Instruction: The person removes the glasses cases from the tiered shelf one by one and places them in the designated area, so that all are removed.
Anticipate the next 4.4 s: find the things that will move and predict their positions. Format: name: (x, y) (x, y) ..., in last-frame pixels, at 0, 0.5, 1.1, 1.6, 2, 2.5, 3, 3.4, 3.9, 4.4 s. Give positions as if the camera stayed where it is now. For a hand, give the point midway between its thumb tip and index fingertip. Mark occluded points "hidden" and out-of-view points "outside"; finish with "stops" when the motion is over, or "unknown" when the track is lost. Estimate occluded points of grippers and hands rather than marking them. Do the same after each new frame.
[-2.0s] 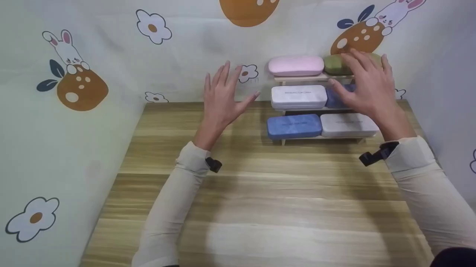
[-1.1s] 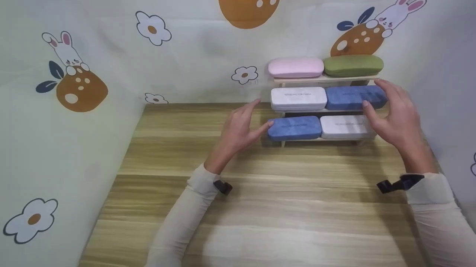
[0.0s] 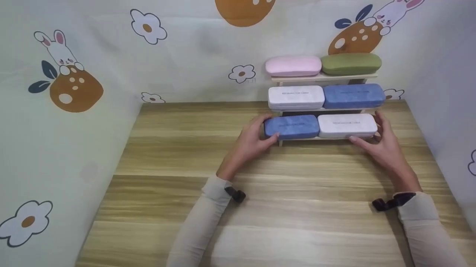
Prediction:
blue glasses case: (292, 127) (292, 127) (292, 126) (292, 126) (285, 114) (255, 94) (238, 97) (239, 106) (243, 107) (243, 106)
left hand: (273, 127) (274, 129) (271, 129) (271, 128) (261, 117) (231, 101) (218, 104) (222, 109) (225, 109) (225, 107)
right hand: (362, 126) (355, 129) stops

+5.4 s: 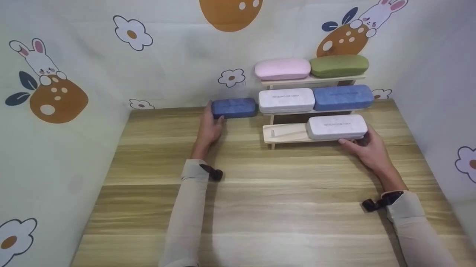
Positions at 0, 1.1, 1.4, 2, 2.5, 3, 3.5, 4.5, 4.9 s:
white glasses case: (337, 127) (337, 127) (337, 127) (337, 127) (337, 127) (338, 127) (336, 127) (324, 127) (313, 120)
left hand: (213, 110) (274, 132) (288, 132) (302, 127) (314, 129) (317, 128) (316, 130) (302, 130) (289, 124)

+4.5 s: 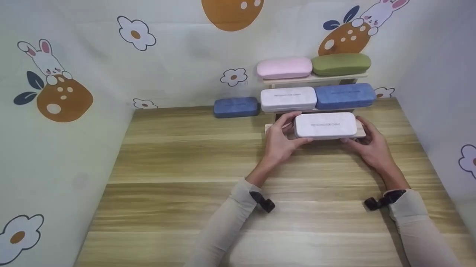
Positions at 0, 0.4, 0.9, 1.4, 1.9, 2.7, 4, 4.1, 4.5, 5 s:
white glasses case: (326, 126) (315, 118) (295, 111) (270, 107) (241, 104) (214, 108) (188, 111) stops
left hand: (304, 128) (291, 123) (270, 116) (246, 112) (218, 111) (193, 114) (170, 116) (170, 116) (171, 118) (172, 114)

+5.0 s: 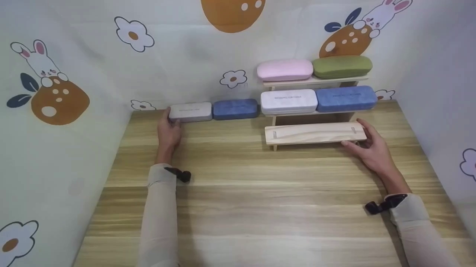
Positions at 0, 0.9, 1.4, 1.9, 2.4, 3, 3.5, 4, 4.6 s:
white glasses case: (289, 102) (289, 102) (289, 102) (289, 102) (289, 102) (289, 102) (288, 102) (283, 106) (265, 109)
left hand: (170, 116) (184, 99) (213, 96) (247, 98) (263, 105) (267, 103) (266, 104) (260, 109) (242, 113)

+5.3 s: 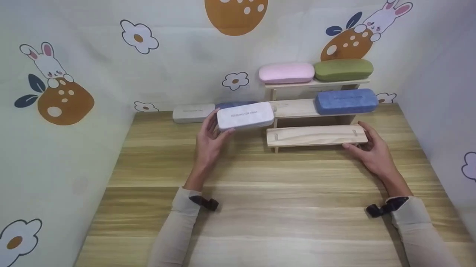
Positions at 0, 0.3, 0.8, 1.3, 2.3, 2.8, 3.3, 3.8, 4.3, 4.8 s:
white glasses case: (245, 116) (236, 116) (236, 123) stops
left hand: (222, 121) (214, 121) (216, 126) (216, 127) (218, 127) (218, 128) (219, 128) (223, 118) (259, 111) (281, 106)

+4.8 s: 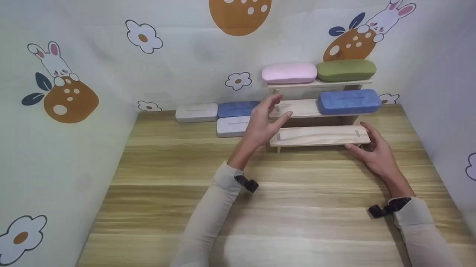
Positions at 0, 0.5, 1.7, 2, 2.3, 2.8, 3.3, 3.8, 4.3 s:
blue glasses case: (349, 102) (349, 102) (350, 101) (349, 101) (349, 102) (345, 104) (338, 106) (323, 109) (296, 108)
left hand: (284, 106) (300, 106) (327, 104) (326, 104) (326, 105) (325, 108) (318, 110) (303, 112) (276, 111)

